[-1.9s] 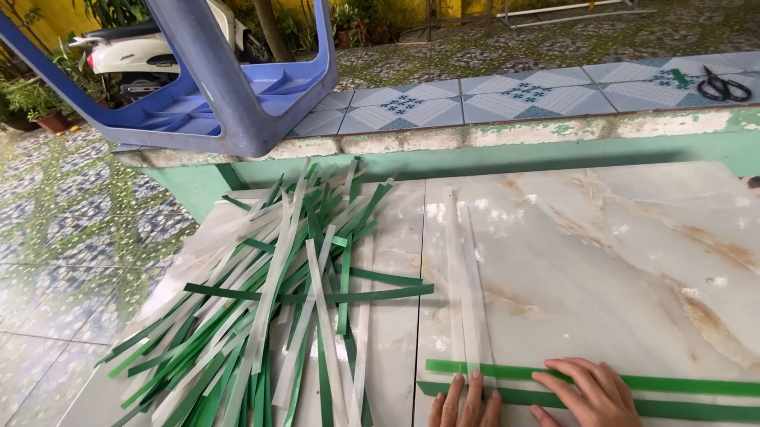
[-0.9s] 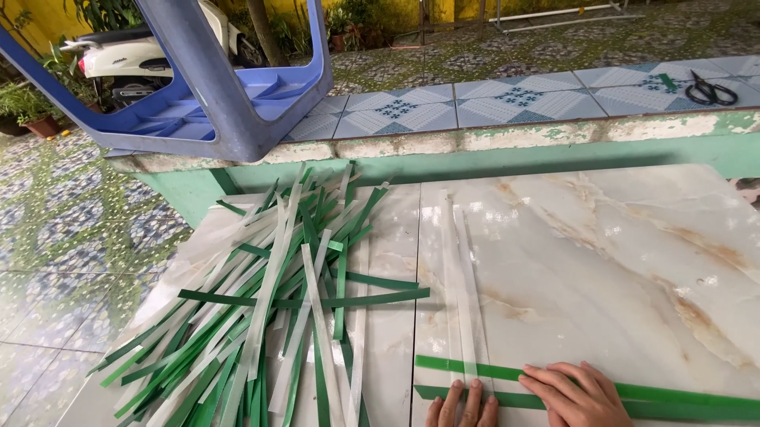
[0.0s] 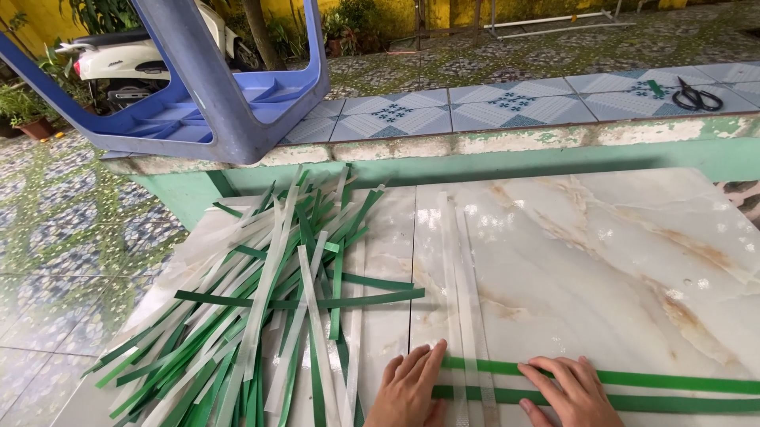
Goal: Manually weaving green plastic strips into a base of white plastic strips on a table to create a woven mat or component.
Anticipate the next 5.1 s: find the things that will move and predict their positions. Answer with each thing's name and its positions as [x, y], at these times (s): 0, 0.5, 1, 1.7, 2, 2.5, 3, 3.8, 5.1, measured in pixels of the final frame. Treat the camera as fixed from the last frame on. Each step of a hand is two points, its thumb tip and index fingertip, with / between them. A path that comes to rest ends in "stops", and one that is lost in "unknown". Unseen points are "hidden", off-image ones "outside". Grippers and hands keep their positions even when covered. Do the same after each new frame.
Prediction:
left hand: [433, 403]/[442, 343] [438, 397]/[434, 342] [441, 399]/[438, 349] [451, 407]/[446, 343] [451, 407]/[448, 343] [448, 406]/[446, 344] [446, 402]/[446, 344] [454, 410]/[445, 350] [468, 418]/[456, 362]
right hand: [524, 399]/[519, 366] [523, 396]/[520, 368] [520, 399]/[521, 365] [513, 406]/[511, 365] [504, 404]/[497, 369] [501, 403]/[495, 368] [502, 402]/[495, 369] [508, 401]/[505, 358] [493, 410]/[492, 369]

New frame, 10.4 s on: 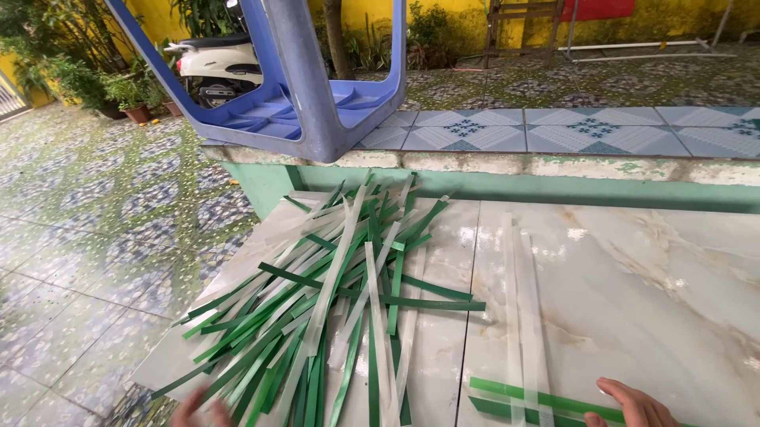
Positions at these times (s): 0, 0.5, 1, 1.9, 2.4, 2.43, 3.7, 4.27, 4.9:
white plastic strip: [331, 279] [331, 279] [331, 279] [325, 281] [312, 279] [312, 279] [352, 292] stops
left hand: [216, 387]/[196, 383] [292, 363]/[289, 367] [321, 337]/[325, 330] [316, 293]/[320, 303] [318, 288]/[305, 269] [318, 287]/[307, 269] [288, 306]/[289, 300] [292, 300]/[293, 292] [415, 328]/[430, 294]

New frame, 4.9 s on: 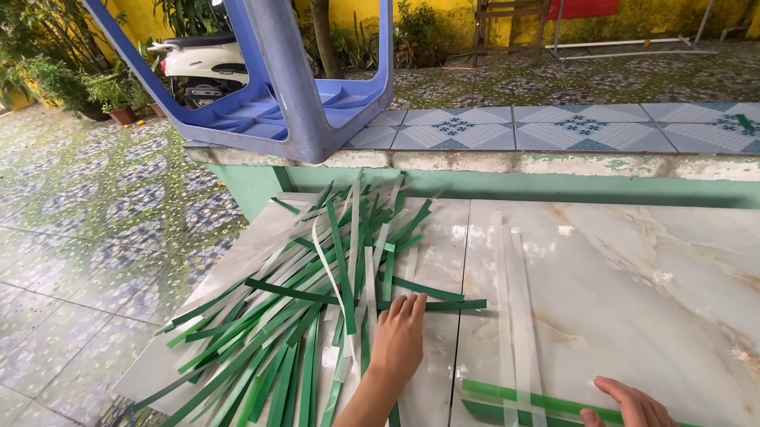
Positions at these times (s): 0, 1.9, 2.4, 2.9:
dark green plastic strip: [363, 304] [628, 383] [683, 396] [690, 400]
right hand: [590, 403]/[598, 379] [615, 396]/[691, 406] [672, 387]/[649, 405] [667, 390]/[639, 410]

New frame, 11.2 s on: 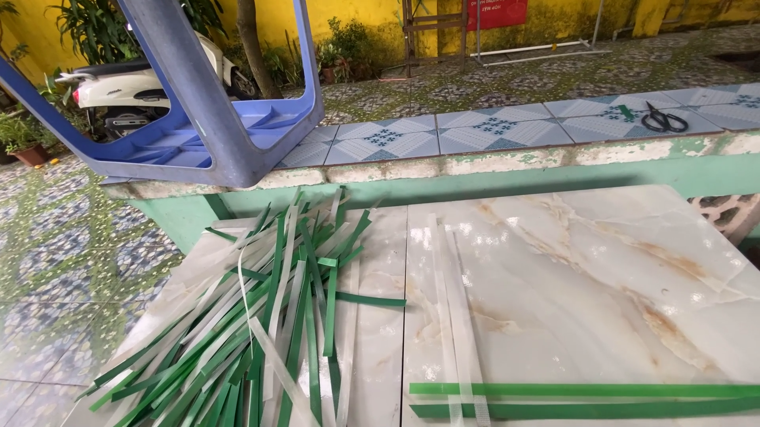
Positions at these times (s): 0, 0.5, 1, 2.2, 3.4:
dark green plastic strip: hidden [531, 369] [522, 357] [555, 362] [589, 329]

